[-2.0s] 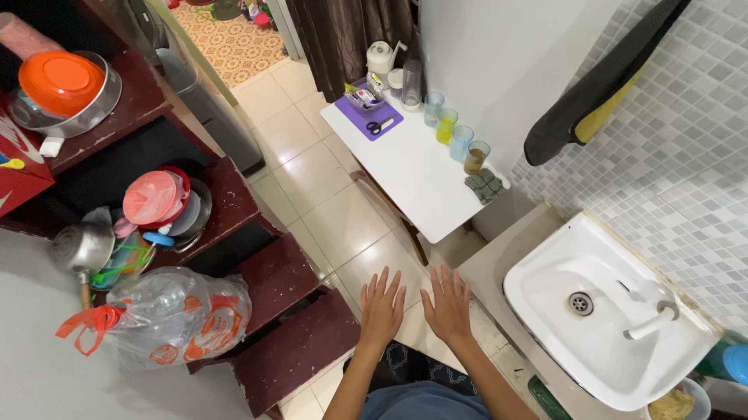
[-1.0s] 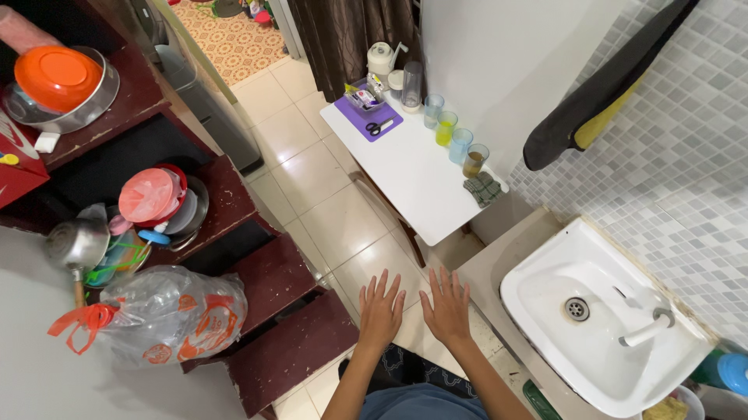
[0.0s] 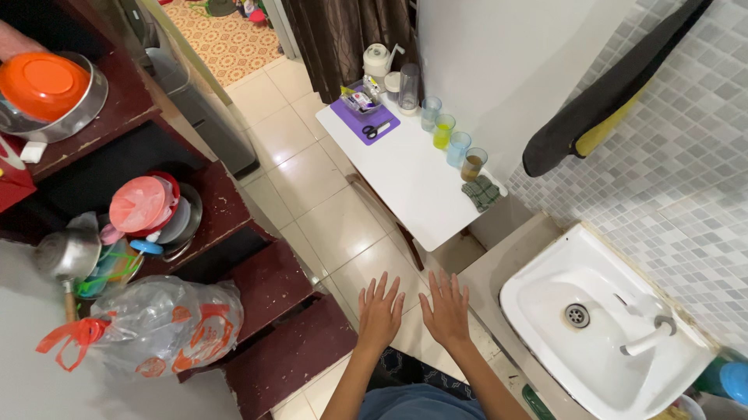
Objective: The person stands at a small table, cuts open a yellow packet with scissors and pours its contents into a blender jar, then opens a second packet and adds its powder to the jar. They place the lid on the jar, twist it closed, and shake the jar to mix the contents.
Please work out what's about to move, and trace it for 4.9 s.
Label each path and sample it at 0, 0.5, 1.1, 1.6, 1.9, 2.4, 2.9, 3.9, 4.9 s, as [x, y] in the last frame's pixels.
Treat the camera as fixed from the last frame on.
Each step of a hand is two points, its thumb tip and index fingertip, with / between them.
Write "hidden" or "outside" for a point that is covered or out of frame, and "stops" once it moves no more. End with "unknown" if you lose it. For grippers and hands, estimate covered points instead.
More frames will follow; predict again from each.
cream thermos jug with spout: [376, 62] [376, 62] [376, 62] [376, 62] [376, 62] [376, 62] [376, 62] [371, 98] [350, 76]
left hand: [402, 297]/[398, 279] [399, 281]/[396, 264] [357, 212]/[354, 200] [355, 164]/[353, 156] [365, 132]/[363, 127] [368, 100]/[365, 95] [362, 87]/[360, 82] [370, 104]/[372, 109] [342, 93]/[344, 95]
right hand: [422, 297]/[433, 272] [418, 278]/[431, 255] [388, 218]/[398, 199] [387, 166]/[398, 151] [392, 134]/[402, 120] [393, 94]/[398, 79] [381, 81]/[384, 67] [367, 99]/[373, 77] [351, 80]/[343, 55]

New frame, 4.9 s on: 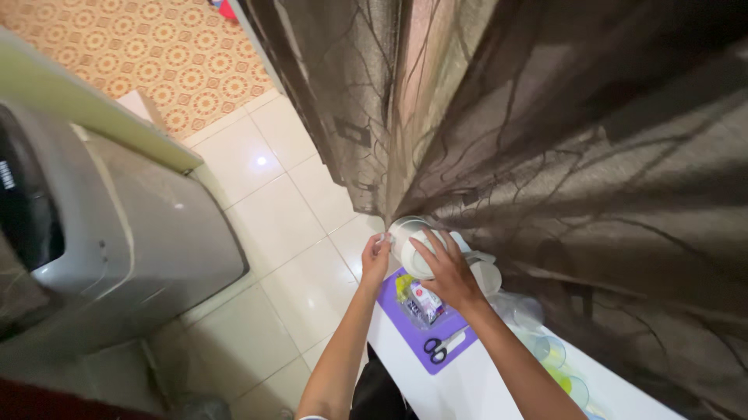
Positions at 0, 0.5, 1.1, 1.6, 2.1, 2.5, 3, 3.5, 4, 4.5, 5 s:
cream thermos jug with spout: [414, 249] [405, 360] outside outside outside outside outside outside outside outside outside
left hand: [388, 239]/[389, 236] [378, 335]/[378, 331] outside/[425, 413] outside/[434, 412] outside/[440, 417] outside [408, 405]/[413, 400] [422, 409]/[426, 407] [417, 418]/[422, 419] [399, 380]/[401, 376] [409, 296]/[394, 288]
right hand: [422, 284]/[412, 242] [418, 406]/[404, 357] outside outside outside outside outside/[458, 409] outside/[445, 416] outside [443, 369]/[452, 353] [453, 309]/[462, 300]

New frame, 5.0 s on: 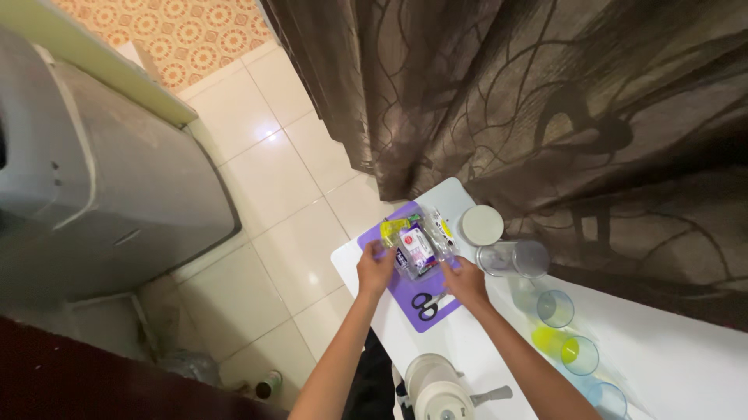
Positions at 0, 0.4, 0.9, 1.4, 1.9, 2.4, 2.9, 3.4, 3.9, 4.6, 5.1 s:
clear plastic box of packets: [418, 245] [420, 249] [448, 297] [465, 329] [470, 328] [474, 326] [483, 324] [482, 322] [486, 314] stops
yellow packet: [394, 228] [394, 228] [394, 228] [394, 228] [394, 228] [394, 228] [394, 228] [452, 292] [433, 284] [380, 303] [381, 300]
left hand: [395, 249]/[379, 242] [393, 244]/[383, 240] [417, 296]/[409, 296] [436, 330]/[419, 332] [442, 332]/[423, 313] [452, 332]/[441, 338] [459, 326]/[447, 324] [451, 299]/[444, 302] [424, 290]/[421, 289] [387, 303]/[385, 296] [388, 304]/[387, 296]
right hand: [442, 264]/[452, 258] [447, 263]/[443, 263] [481, 313]/[475, 313] [499, 344]/[493, 339] [499, 344]/[492, 342] [485, 346]/[485, 338] [487, 348]/[488, 338] [489, 346]/[490, 337] [498, 354]/[501, 347] [443, 315]/[443, 313] [421, 297]/[429, 313]

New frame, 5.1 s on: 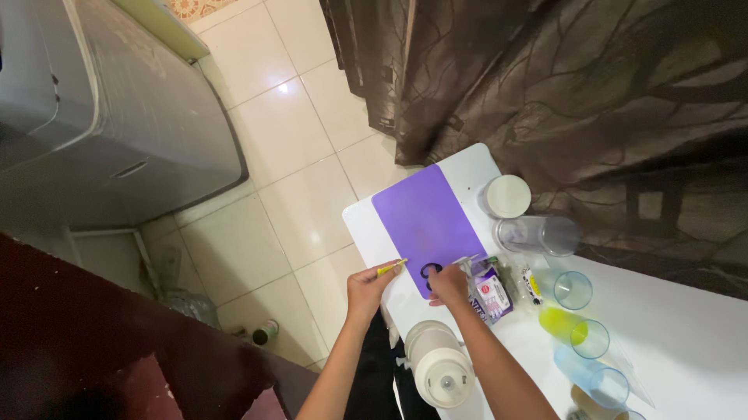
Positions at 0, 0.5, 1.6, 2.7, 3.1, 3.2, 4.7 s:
yellow packet: [390, 266] [384, 270] [398, 277] [401, 278] [402, 278] [403, 278] [413, 285]
black-handled scissors: [437, 271] [432, 258] [430, 294] [438, 297] [442, 297] stops
left hand: [397, 270]/[397, 263] [393, 267]/[390, 254] [411, 275]/[412, 271] [414, 275]/[416, 271] [415, 276]/[416, 272] [417, 276]/[418, 272] [424, 284]/[428, 275]
right hand: [429, 268]/[435, 284] [427, 268]/[429, 277] [427, 323]/[440, 302] [434, 322]/[444, 310] [440, 322]/[453, 313] [443, 322]/[456, 314] [446, 320]/[459, 308]

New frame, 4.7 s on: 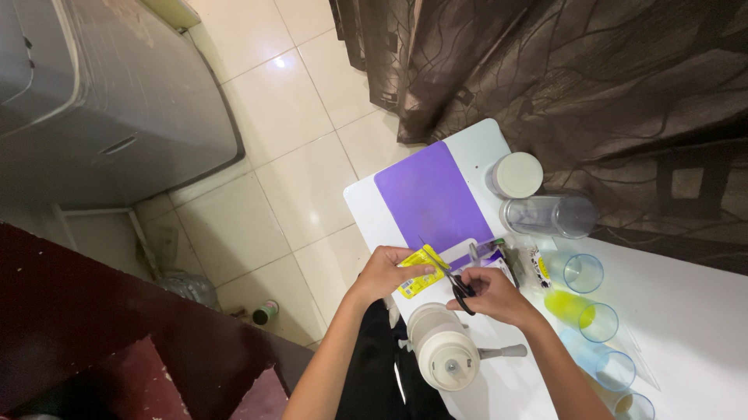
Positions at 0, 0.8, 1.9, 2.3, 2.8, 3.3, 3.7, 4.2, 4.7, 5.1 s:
yellow packet: [421, 271] [420, 271] [420, 271] [410, 246] [404, 241] [410, 239] stops
black-handled scissors: [453, 280] [451, 276] [452, 277] [458, 252] [454, 212] stops
left hand: [430, 270]/[433, 260] [431, 272]/[433, 262] [430, 271]/[432, 264] [417, 247]/[420, 240] [405, 236]/[406, 229] [406, 240]/[407, 233] [406, 240]/[408, 234] [411, 243]/[413, 237] [405, 240]/[399, 231] [407, 237]/[398, 218]
right hand: [451, 306]/[465, 294] [446, 301]/[460, 289] [451, 299]/[464, 292] [455, 269]/[468, 273] [451, 223]/[466, 228] [448, 227]/[464, 225] [450, 231]/[462, 222] [460, 250]/[462, 240] [487, 267]/[486, 257] [496, 270]/[500, 258]

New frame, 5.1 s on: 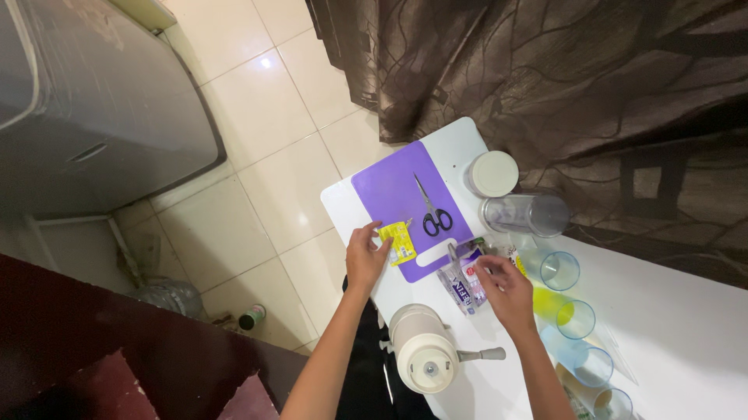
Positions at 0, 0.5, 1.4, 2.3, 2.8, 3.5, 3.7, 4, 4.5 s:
clear blender jar: [526, 215] [526, 215] [552, 263] [361, 370] [319, 355] [316, 343] [317, 345] [305, 386] [319, 358]
cream blender jar lid: [486, 215] [486, 215] [518, 233] [277, 307] [265, 289] [273, 287] [271, 295] [261, 334] [282, 309]
left hand: [390, 241]/[380, 222] [410, 230]/[405, 221] [402, 269]/[403, 264] [283, 303]/[296, 270] [287, 299]/[286, 259] [304, 290]/[284, 254] [297, 317]/[287, 257] [278, 340]/[296, 295] [296, 289]/[297, 274]
right hand: [479, 271]/[482, 259] [481, 236]/[528, 220] [518, 270]/[570, 257] [440, 351]/[392, 323] [315, 388]/[348, 284] [321, 361]/[345, 287] [320, 368]/[353, 287] [314, 401]/[330, 308] [314, 382]/[355, 295]

